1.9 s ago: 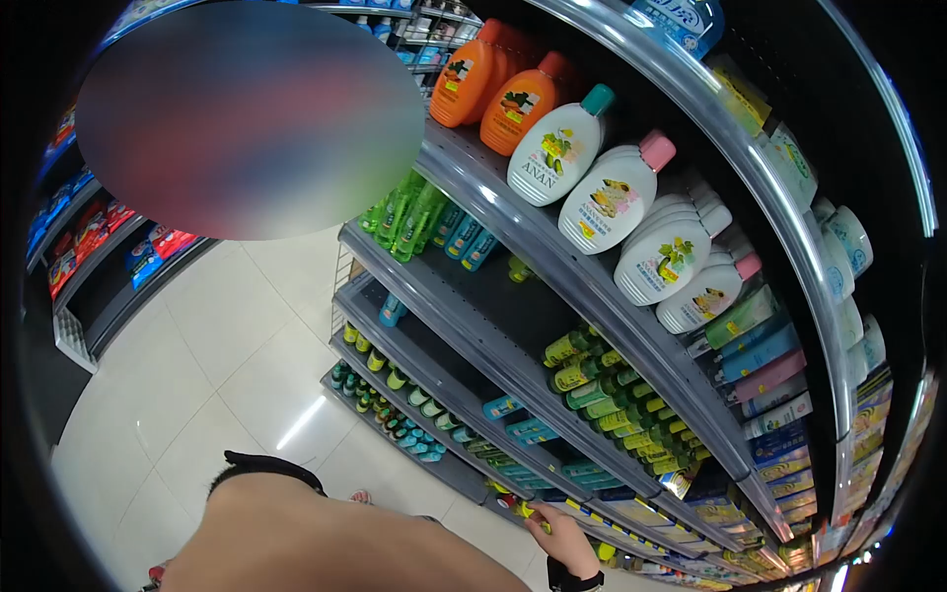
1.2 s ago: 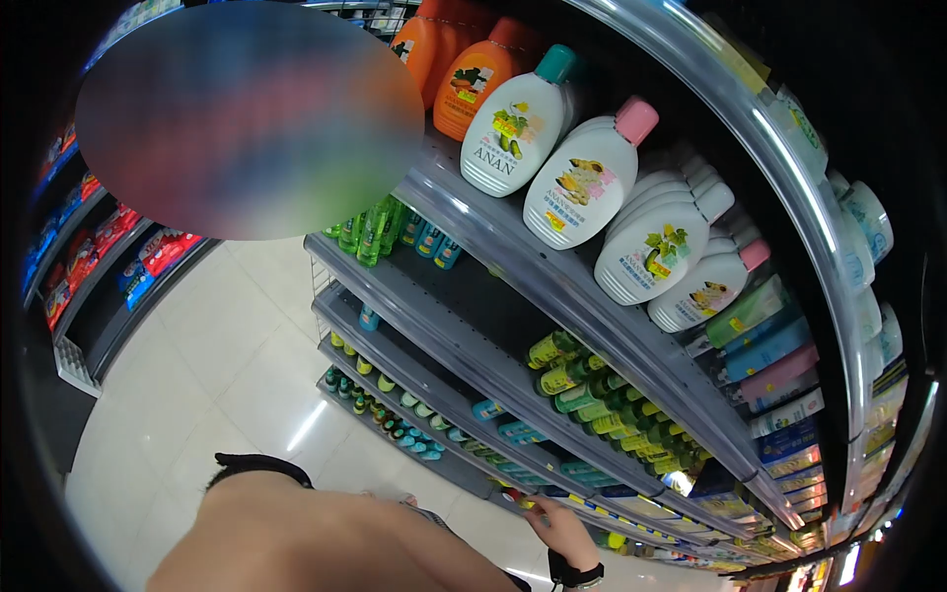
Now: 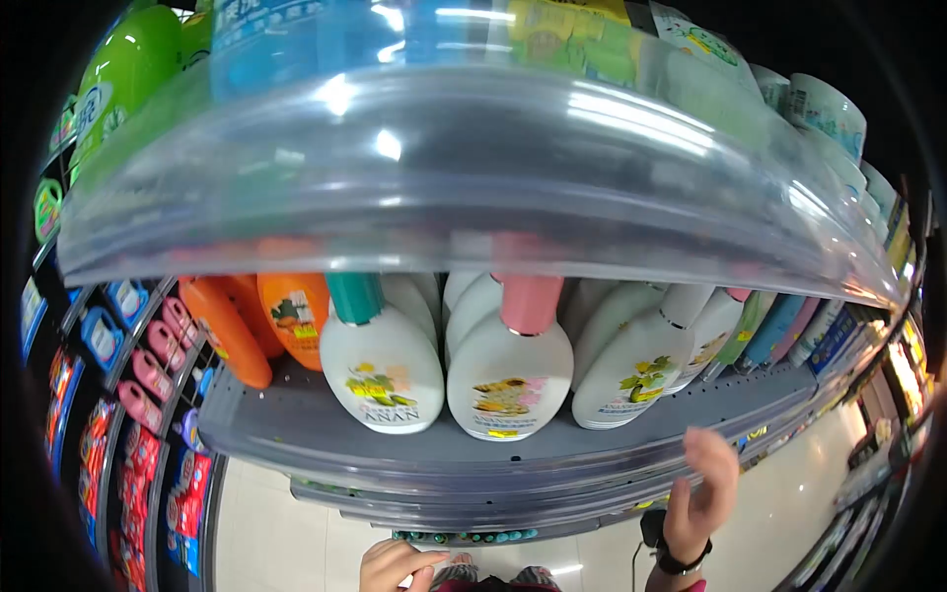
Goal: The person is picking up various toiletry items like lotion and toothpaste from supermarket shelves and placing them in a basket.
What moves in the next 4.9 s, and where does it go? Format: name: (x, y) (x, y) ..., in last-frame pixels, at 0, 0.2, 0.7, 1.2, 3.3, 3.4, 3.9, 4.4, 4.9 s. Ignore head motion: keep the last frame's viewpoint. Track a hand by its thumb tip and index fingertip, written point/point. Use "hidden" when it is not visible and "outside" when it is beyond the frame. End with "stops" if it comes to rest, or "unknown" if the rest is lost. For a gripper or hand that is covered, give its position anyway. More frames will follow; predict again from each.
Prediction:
white lotion bottle with white cap: (636, 367) (636, 367) (650, 366) (417, 546) hidden (726, 495) (820, 499) (829, 464) (840, 424)
left hand: (431, 567)/(440, 559) (373, 539)/(376, 545) (352, 532)/(357, 539) (395, 565)/(400, 529) unknown
right hand: (667, 479)/(684, 450) (633, 415)/(684, 359) (624, 402)/(670, 370) (435, 586)/(439, 548) unknown

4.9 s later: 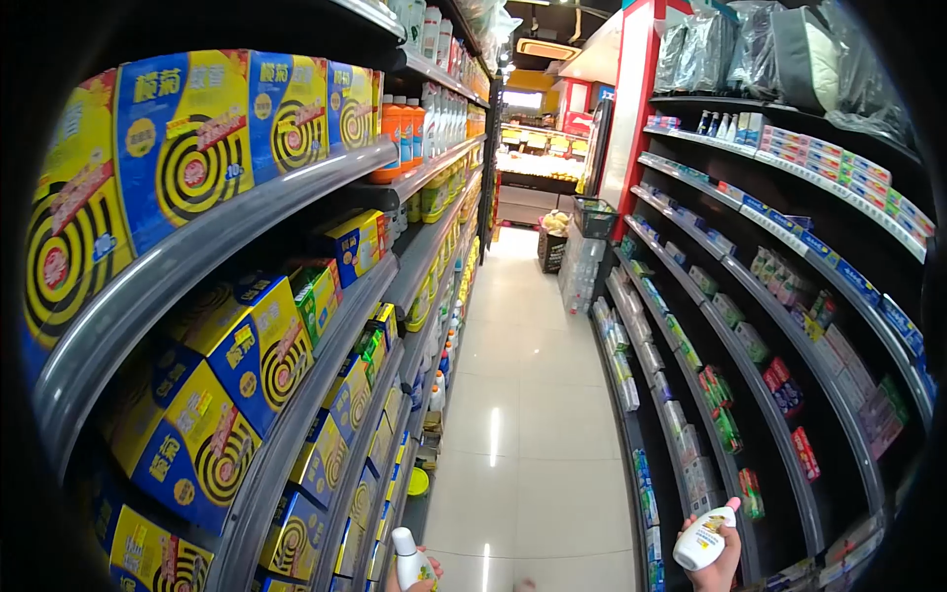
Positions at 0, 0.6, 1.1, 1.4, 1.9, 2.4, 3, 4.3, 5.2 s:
white lotion bottle with white cap: (414, 568) (477, 395) (526, 310) (511, 269) (495, 232) (507, 198) (522, 198) (533, 171) (584, 175)
white lotion bottle with pink cap: (706, 537) (682, 401) (682, 357) (657, 319) (603, 259) (596, 240) (601, 227) (585, 193) (597, 161)
left hand: (425, 584)/(433, 573) (494, 402)/(482, 396) (535, 312)/(527, 312) (516, 271)/(515, 273) (502, 233)/(498, 235) (515, 202)/(511, 204) (526, 198)/(524, 201) (536, 173)/(536, 176) (586, 174)/(586, 177)
right hand: (723, 524)/(709, 510) (696, 378)/(681, 377) (693, 337)/(690, 336) (662, 299)/(661, 301) (604, 242)/(599, 246) (600, 225)/(596, 228) (603, 213)/(603, 217) (584, 182)/(585, 185) (598, 154)/(594, 153)

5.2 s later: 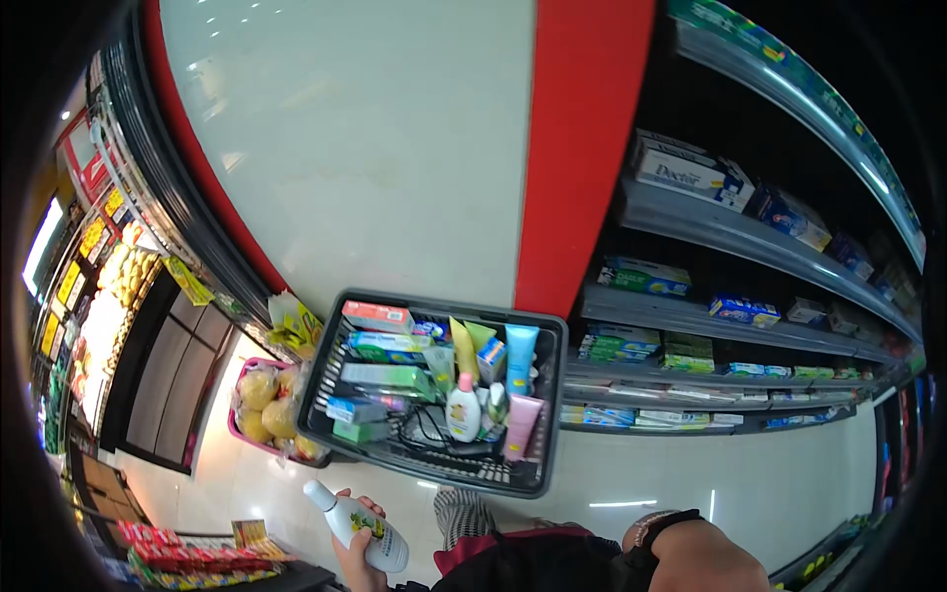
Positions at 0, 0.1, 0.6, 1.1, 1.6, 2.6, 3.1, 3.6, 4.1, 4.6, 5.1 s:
white lotion bottle with white cap: (361, 530) (308, 488) (220, 403) (238, 391) (286, 383) (361, 405) hidden hidden hidden hidden hidden
white lotion bottle with pink cap: outside outside (454, 406) (436, 421) (448, 403) (448, 403) (448, 403) (448, 403) (448, 403) (448, 403) hidden
white and blue Darlie toothpaste box: (355, 410) (355, 410) (355, 410) (355, 410) (355, 410) (355, 410) (340, 410) (345, 369) (542, 427) (730, 536) (788, 471)
left hand: (368, 529)/(346, 491) (311, 488)/(300, 451) (221, 402)/(225, 385) (243, 398)/(252, 376) (285, 397)/(298, 365) (254, 382)/(255, 366) unknown

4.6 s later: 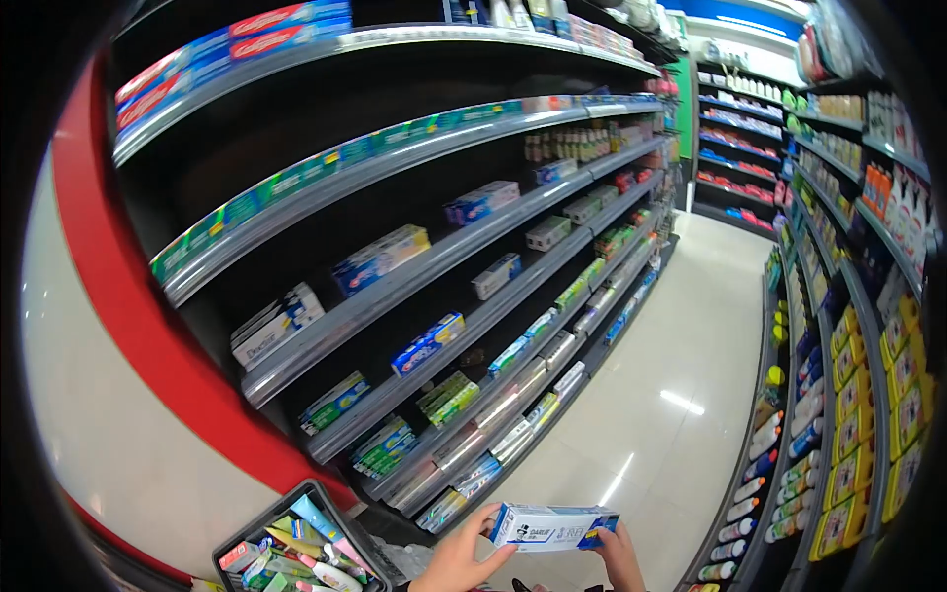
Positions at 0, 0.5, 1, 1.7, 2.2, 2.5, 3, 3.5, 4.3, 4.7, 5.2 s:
white and blue Darlie toothpaste box: (555, 528) (567, 425) (546, 338) (599, 307) (591, 296) (566, 280) (524, 276) (522, 287) stops
left hand: (512, 546)/(495, 502) (526, 427)/(512, 404) (515, 349)/(509, 338) (583, 292)/(562, 286) (588, 297)/(564, 297) (562, 281)/(543, 280) (517, 283)/(500, 277) (509, 290)/(497, 289) (509, 304)/(496, 303) stops
right hand: (597, 530)/(592, 516) (606, 414)/(622, 389) (561, 306)/(572, 286) (621, 291)/(614, 290) (613, 275)/(605, 265) (588, 263)/(583, 252) (542, 260)/(539, 253) (537, 269)/(534, 264) stops

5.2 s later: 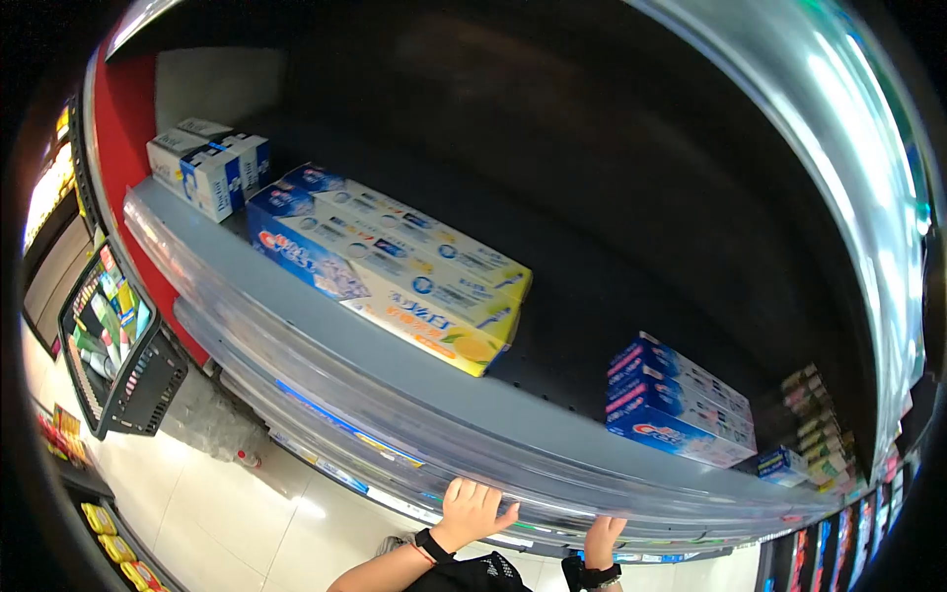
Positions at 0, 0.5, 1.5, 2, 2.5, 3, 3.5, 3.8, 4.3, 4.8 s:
left hand: (517, 500)/(499, 484) (528, 516)/(518, 471) unknown
right hand: (609, 505)/(613, 490) (642, 577)/(659, 559) unknown

